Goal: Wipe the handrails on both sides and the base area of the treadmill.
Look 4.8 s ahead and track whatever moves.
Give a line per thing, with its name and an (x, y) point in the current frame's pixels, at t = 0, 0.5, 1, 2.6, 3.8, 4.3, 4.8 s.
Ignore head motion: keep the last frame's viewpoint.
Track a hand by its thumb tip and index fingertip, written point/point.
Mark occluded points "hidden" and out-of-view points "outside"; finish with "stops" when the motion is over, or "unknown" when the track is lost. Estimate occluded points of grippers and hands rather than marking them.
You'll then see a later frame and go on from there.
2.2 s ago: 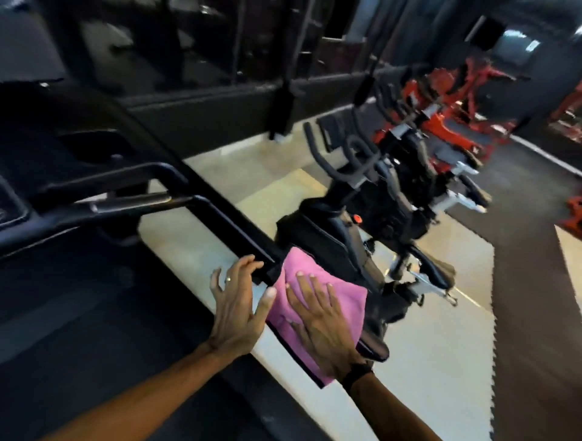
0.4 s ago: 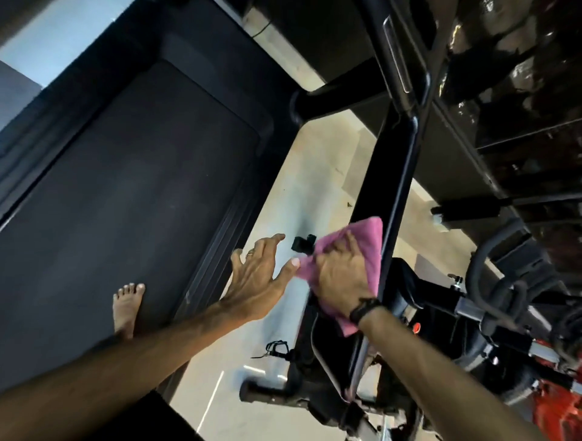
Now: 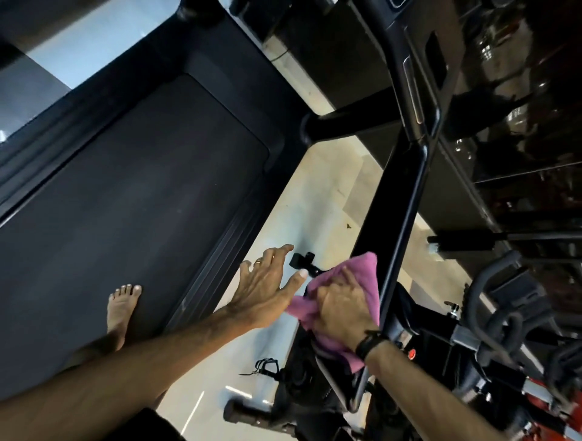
pink towel with dark edging: (340, 306) (357, 305) (347, 308) (361, 260) (372, 259) (372, 243) (375, 226)
left hand: (305, 270)/(294, 245) (318, 302)/(301, 268) (326, 288)/(310, 253) (338, 239)/(317, 212) (342, 211)/(317, 196) (349, 197)/(326, 185) (351, 171)/(333, 167)
right hand: (314, 302)/(322, 297) (333, 306)/(334, 303) (329, 321)/(337, 315) (340, 265)/(347, 277) (353, 260)/(362, 267) (358, 243)/(360, 246) (353, 232)/(358, 228)

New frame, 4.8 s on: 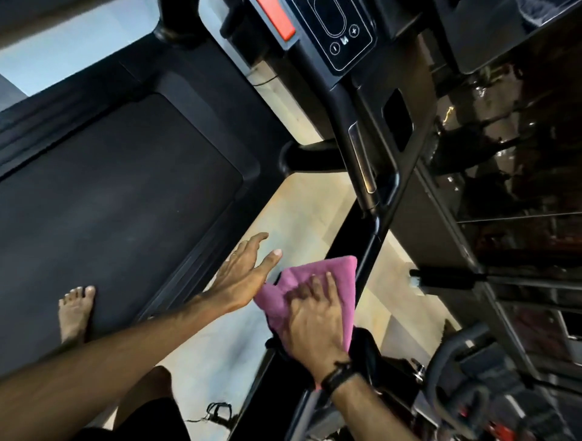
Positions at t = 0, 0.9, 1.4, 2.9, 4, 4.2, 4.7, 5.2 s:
pink towel with dark edging: (311, 309) (336, 225) (305, 290) (333, 294) (284, 393) (314, 341) (329, 270) (343, 215)
left hand: (278, 250)/(270, 233) (288, 224)/(279, 211) (274, 253)/(266, 234) (293, 309)/(286, 266) (276, 401)/(263, 326) (298, 344)/(283, 283) (306, 226)/(300, 210) (290, 202)/(288, 192)
right hand: (283, 317)/(293, 307) (321, 224)/(333, 222) (276, 292)/(293, 292) (307, 298)/(311, 274) (243, 391)/(255, 362) (294, 337)/(296, 298) (306, 262)/(318, 241) (330, 209)/(336, 201)

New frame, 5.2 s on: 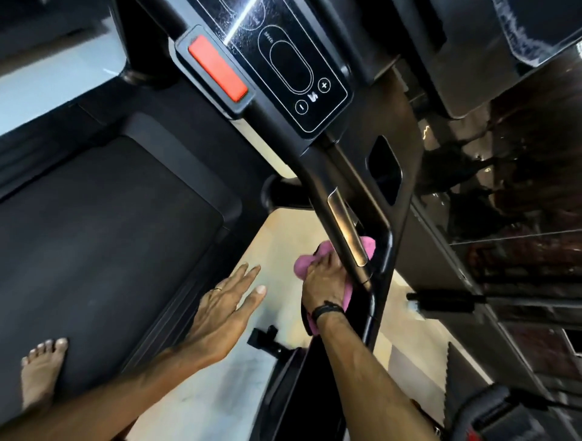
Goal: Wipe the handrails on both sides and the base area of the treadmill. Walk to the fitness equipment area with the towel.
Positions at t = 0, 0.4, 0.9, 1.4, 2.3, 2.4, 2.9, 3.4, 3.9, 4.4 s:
pink towel with dark edging: (331, 277) (322, 299) (307, 393) (324, 430) hidden hidden hidden hidden hidden hidden
left hand: (261, 288)/(262, 264) (260, 299)/(260, 270) (285, 350)/(282, 309) (311, 435)/(306, 347) unknown
right hand: (315, 273)/(322, 259) (303, 285)/(318, 283) (281, 393)/(288, 366) outside/(293, 388) unknown

